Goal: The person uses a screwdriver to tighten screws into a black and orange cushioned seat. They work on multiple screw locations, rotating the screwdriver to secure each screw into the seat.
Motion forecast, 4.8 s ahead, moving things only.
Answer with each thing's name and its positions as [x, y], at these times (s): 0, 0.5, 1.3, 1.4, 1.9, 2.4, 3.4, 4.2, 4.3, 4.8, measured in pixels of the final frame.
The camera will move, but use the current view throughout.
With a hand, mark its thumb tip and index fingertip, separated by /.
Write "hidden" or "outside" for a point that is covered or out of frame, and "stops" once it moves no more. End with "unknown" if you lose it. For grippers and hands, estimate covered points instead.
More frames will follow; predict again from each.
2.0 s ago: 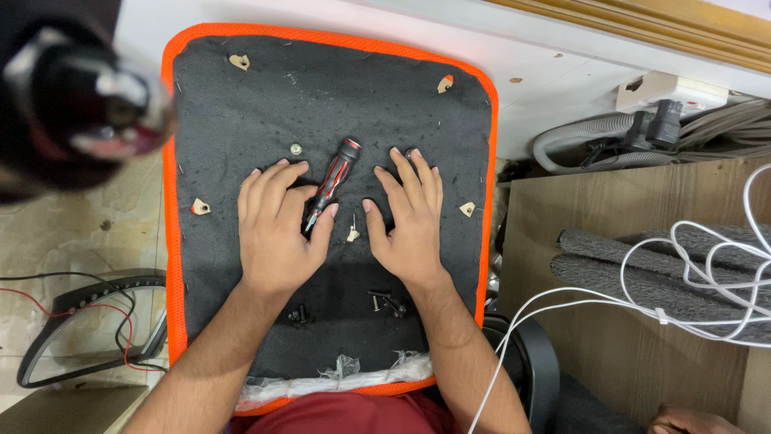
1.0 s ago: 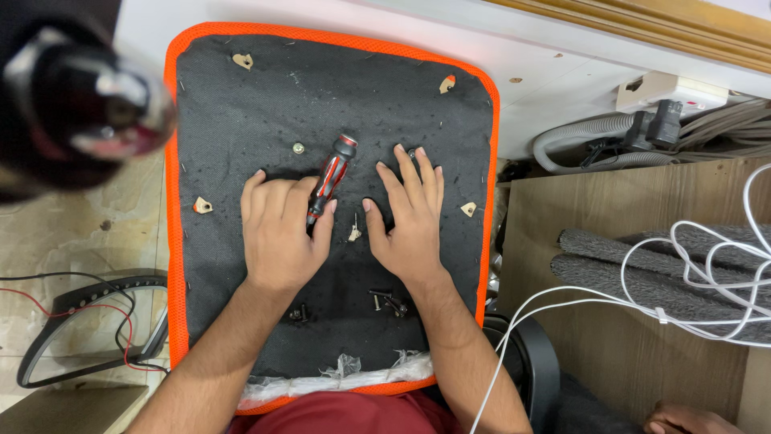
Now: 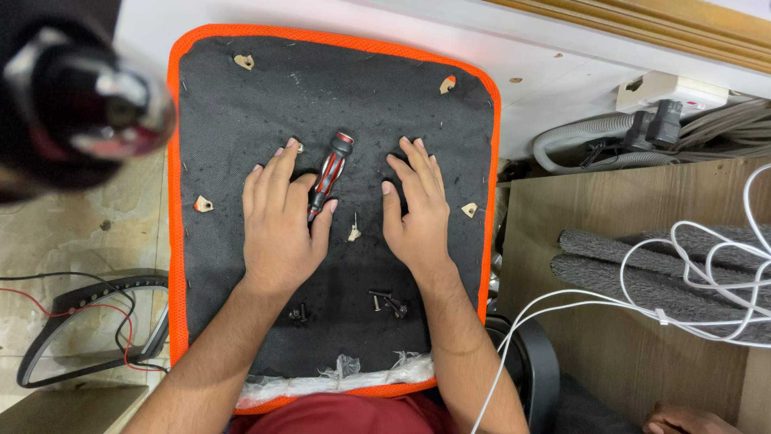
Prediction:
red and black screwdriver: [328, 178] [355, 201] [480, 204] [478, 202] [465, 170] [446, 126] [460, 155] [466, 150] [460, 148] [466, 144]
left hand: [331, 202]/[312, 176] [343, 228]/[337, 195] [353, 224]/[337, 185] [348, 218]/[330, 179] [347, 217]/[329, 178] [346, 217]/[328, 178] [347, 219]/[335, 189] stops
right hand: [387, 182]/[389, 158] [336, 220]/[335, 194] [469, 206]/[492, 187] [466, 203]/[489, 184] [437, 166]/[463, 140] [418, 146]/[412, 142] [417, 148]/[420, 135] [422, 148]/[422, 143] [419, 147]/[422, 144] [424, 150]/[424, 138]

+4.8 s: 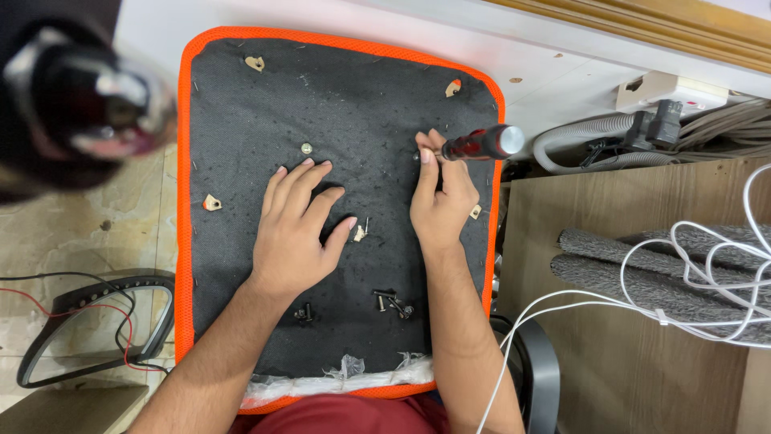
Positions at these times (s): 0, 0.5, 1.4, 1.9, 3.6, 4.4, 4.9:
red and black screwdriver: [470, 146] [481, 147] [479, 152] [467, 138] [472, 143] [484, 157] [482, 141]

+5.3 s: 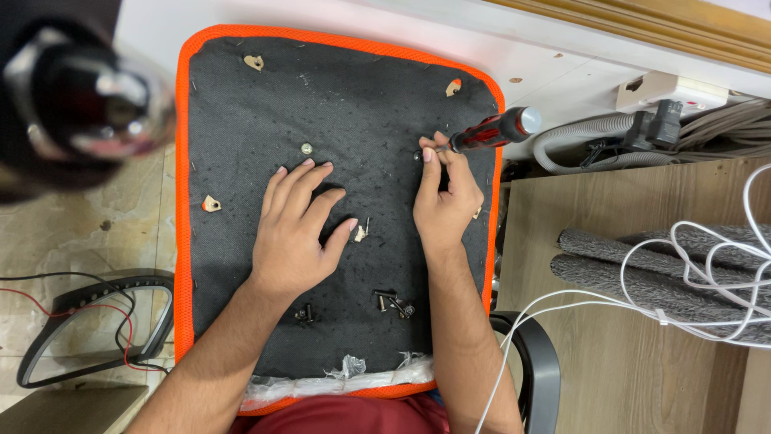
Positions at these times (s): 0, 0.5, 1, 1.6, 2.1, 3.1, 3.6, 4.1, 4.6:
red and black screwdriver: [478, 136] [475, 141] [464, 145] [465, 141] [480, 140] [464, 135] [471, 134] [476, 132] [410, 105]
left hand: [353, 222]/[340, 193] [352, 221]/[340, 192] [351, 222]/[339, 193] [349, 221]/[337, 192] [351, 221]/[337, 193] [351, 221]/[338, 193] [350, 220]/[338, 192] [340, 211]/[322, 177] [342, 215]/[321, 170]
right hand: [433, 151]/[431, 152] [436, 156]/[437, 135] [427, 151]/[429, 143] [429, 151]/[426, 146] [434, 149]/[432, 138] [426, 150]/[425, 151] [426, 149]/[427, 146] [428, 148]/[425, 145] [428, 154]/[423, 157]

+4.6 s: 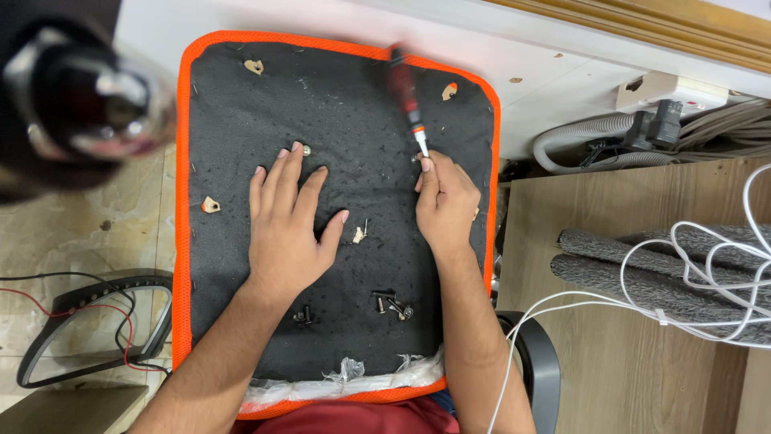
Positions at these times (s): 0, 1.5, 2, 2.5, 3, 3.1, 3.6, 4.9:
red and black screwdriver: [410, 106] [357, 183] [357, 183] [376, 169] [443, 157] [429, 163] [396, 191] [420, 177]
black seat cushion with orange trim: [336, 222] [349, 234] [341, 232] stops
left hand: [342, 215]/[321, 171] [281, 207]/[214, 162] [307, 216]/[283, 174] [320, 169]/[313, 148] [320, 167]/[311, 146] [319, 168]/[311, 151] [320, 168]/[317, 151] [322, 169]/[307, 156]
right hand: [428, 155]/[422, 158] [465, 175]/[514, 150] [366, 202]/[388, 172] [380, 196]/[396, 180] [416, 175]/[417, 161] [404, 169]/[408, 158] [368, 189]/[378, 169] [397, 180]/[411, 159]

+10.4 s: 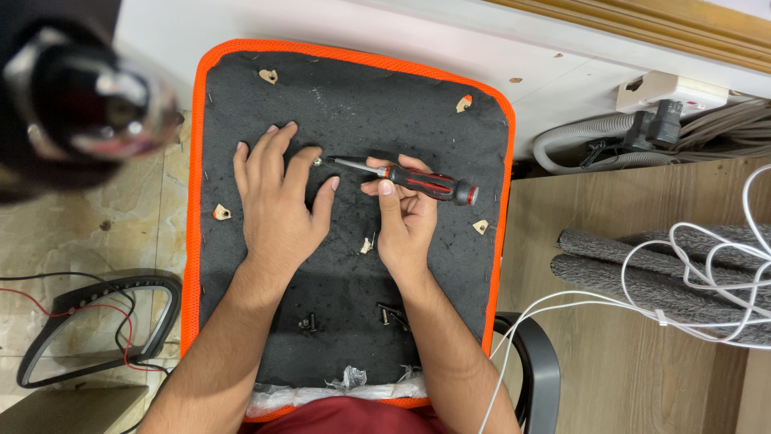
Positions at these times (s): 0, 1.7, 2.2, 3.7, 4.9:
red and black screwdriver: hidden hidden [408, 178] [407, 178] [507, 189]
left hand: [332, 182]/[317, 155] [336, 186]/[318, 157] [336, 186]/[309, 163] [324, 179]/[310, 160] [363, 216]/[347, 169]

